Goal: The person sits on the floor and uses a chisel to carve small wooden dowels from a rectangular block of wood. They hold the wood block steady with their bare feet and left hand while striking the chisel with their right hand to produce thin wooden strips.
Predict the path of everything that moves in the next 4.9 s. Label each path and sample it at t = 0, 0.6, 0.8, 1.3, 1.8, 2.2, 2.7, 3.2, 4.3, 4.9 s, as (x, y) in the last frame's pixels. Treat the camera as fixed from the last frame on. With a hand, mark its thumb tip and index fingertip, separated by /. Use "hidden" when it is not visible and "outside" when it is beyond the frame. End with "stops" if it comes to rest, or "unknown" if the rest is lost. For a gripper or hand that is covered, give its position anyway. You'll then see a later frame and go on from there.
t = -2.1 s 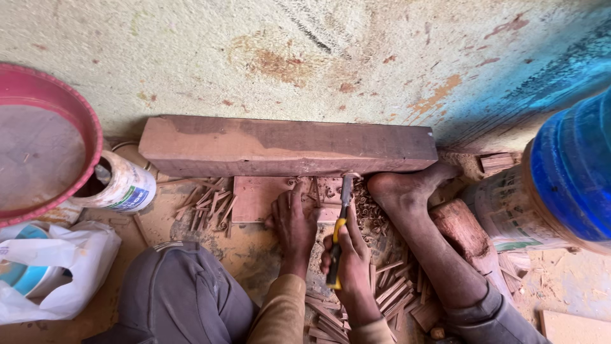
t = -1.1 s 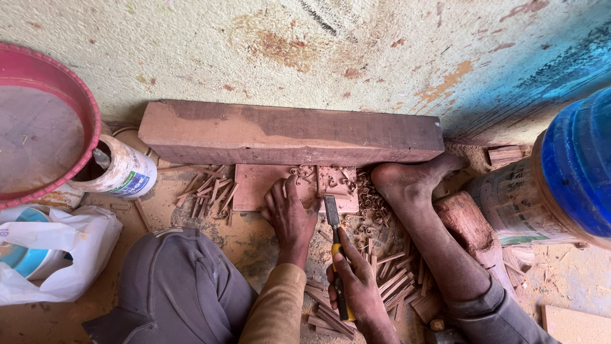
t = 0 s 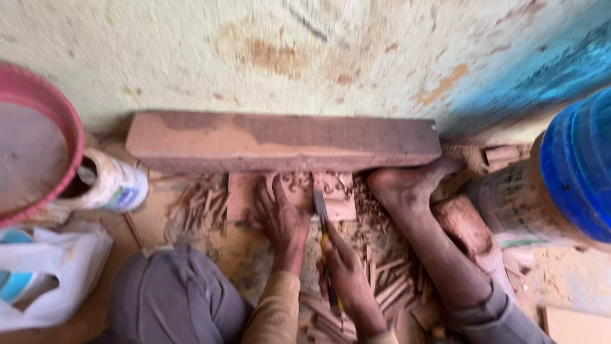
chisel with yellow and black handle: (326, 241) (339, 229) (365, 261) (403, 291) (382, 288) (373, 284) (388, 281) (381, 281) (374, 282) (373, 280)
thin wooden dowel: (312, 185) (312, 185) (310, 185) (332, 196) (311, 202) (300, 188) (271, 189) (287, 200) (295, 200) (313, 177)
left hand: (308, 213)/(276, 175) (309, 205)/(285, 171) (310, 190)/(310, 178) (319, 188)/(319, 165) (303, 189)/(303, 172) (300, 187)/(300, 173) (273, 190)/(280, 178) (283, 186)/(291, 177) (300, 204)/(301, 181) (315, 181)/(310, 170)
right hand: (326, 242)/(327, 221) (340, 222)/(341, 200) (367, 260)/(370, 233) (404, 290)/(407, 259) (382, 285)/(385, 260) (371, 281)/(377, 258) (388, 278)/(394, 254) (380, 278)/(387, 254) (372, 281)/(380, 257) (370, 281)/(379, 256)

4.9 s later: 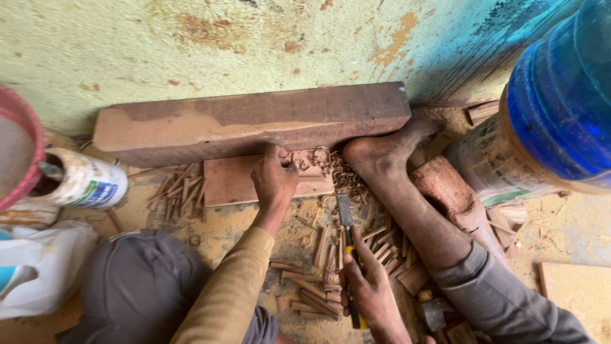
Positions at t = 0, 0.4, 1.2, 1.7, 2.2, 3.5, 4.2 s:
chisel with yellow and black handle: (349, 256) (348, 256) (299, 217) (299, 210) (301, 207) (356, 251) (377, 248)
thin wooden dowel: (289, 161) (295, 166) (295, 163) (292, 167) (296, 167) (253, 167) hidden
left hand: (292, 164)/(285, 154) (286, 171)/(279, 166) (301, 181)/(268, 162) (297, 184)/(268, 161) (301, 181)/(262, 157) (262, 161)/(259, 151) (281, 188)/(294, 173)
right hand: (344, 256)/(357, 232) (340, 259)/(353, 229) (295, 223)/(305, 197) (296, 215)/(305, 193) (299, 208)/(308, 186) (352, 250)/(363, 223) (371, 251)/(384, 221)

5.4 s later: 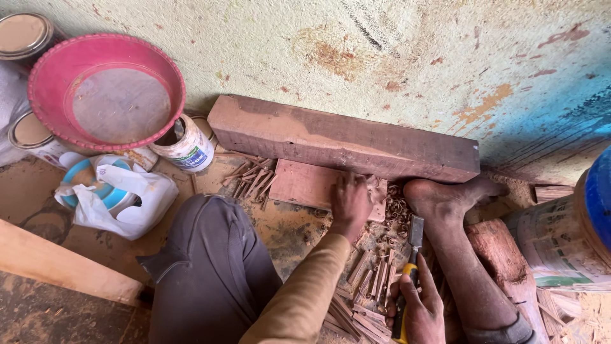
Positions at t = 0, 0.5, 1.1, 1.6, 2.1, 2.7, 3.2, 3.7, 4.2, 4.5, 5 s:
chisel with yellow and black handle: (408, 277) (414, 273) (398, 274) (404, 271) (413, 270) (416, 269) (408, 272) (399, 271) (371, 267) (347, 246) (335, 239)
thin wooden dowel: (359, 268) (359, 268) (359, 268) (359, 268) (359, 268) (368, 245) (356, 189) (342, 181) (343, 184) stops
left hand: (365, 191)/(369, 179) (348, 198)/(353, 196) (332, 185)/(341, 189) (335, 191)/(344, 191) (336, 191)/(348, 189) (358, 239)/(367, 245) (343, 198)/(348, 191) (341, 194)/(341, 184) (339, 202)/(332, 177) (340, 202)/(327, 171) (344, 200)/(324, 168)
right hand: (404, 273)/(419, 255) (408, 277)/(423, 254) (392, 274)/(409, 257) (400, 274)/(416, 256) (408, 270)/(423, 251) (411, 270)/(427, 250) (402, 270)/(419, 256) (391, 270)/(410, 257) (361, 276)/(383, 252) (344, 254)/(356, 230) (330, 242)/(346, 224)

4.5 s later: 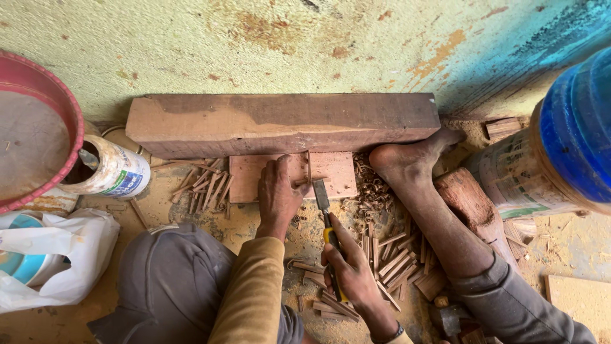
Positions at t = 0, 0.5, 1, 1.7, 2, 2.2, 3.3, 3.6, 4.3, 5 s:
chisel with yellow and black handle: (330, 237) (314, 231) (316, 205) (315, 230) (315, 224) (311, 204) (321, 238) (311, 229) (314, 228) (316, 204)
right hand: (329, 247)/(335, 216) (311, 237)/(322, 211) (315, 207)/(323, 184) (314, 233)/(322, 210) (312, 225)/(321, 200) (309, 204)/(312, 182) (321, 237)/(326, 215) (310, 228)/(316, 208) (312, 225)/(318, 202) (314, 204)/(318, 182)

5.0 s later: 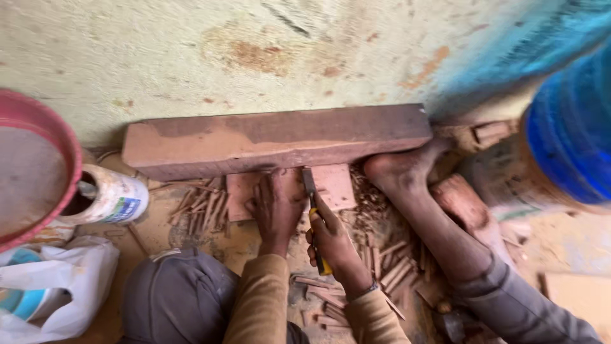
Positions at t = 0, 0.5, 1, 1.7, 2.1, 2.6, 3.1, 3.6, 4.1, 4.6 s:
chisel with yellow and black handle: (315, 218) (359, 262) (350, 257) (331, 248) (325, 243) (320, 237) (318, 232) (348, 261) (369, 266) (362, 260)
left hand: (300, 199)/(286, 174) (292, 192)/(290, 182) (311, 202)/(291, 179) (309, 206)/(274, 173) (300, 210)/(274, 172) (300, 208)/(272, 171) (312, 200)/(271, 172) (314, 207)/(275, 172) (296, 172)/(298, 162) (300, 173)/(303, 166)
right hand: (313, 218)/(315, 196) (351, 267)/(362, 244) (345, 272)/(352, 244) (333, 252)/(332, 230) (326, 248)/(329, 225) (320, 240)/(323, 216) (319, 237)/(322, 214) (349, 265)/(352, 240) (368, 267)/(374, 244) (360, 260)/(365, 236)

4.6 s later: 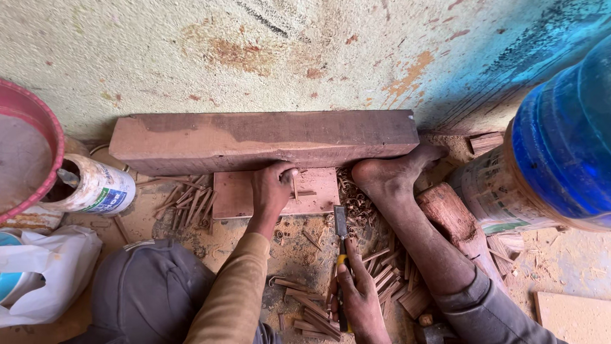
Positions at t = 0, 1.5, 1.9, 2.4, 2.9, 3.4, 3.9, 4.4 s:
chisel with yellow and black handle: (343, 264) (333, 268) (331, 268) (329, 269) (312, 248) (301, 240) (298, 238) (301, 217)
left hand: (290, 173)/(294, 166) (296, 199)/(290, 199) (290, 196)/(288, 198) (288, 199)/(282, 200) (295, 206)/(275, 194) (293, 207)/(270, 188) stops
right hand: (340, 263)/(349, 240) (329, 269)/(340, 247) (327, 268)/(338, 247) (325, 270)/(337, 247) (309, 261)/(319, 232) (296, 251)/(309, 226) (297, 248)/(306, 221) (302, 233)/(307, 212)

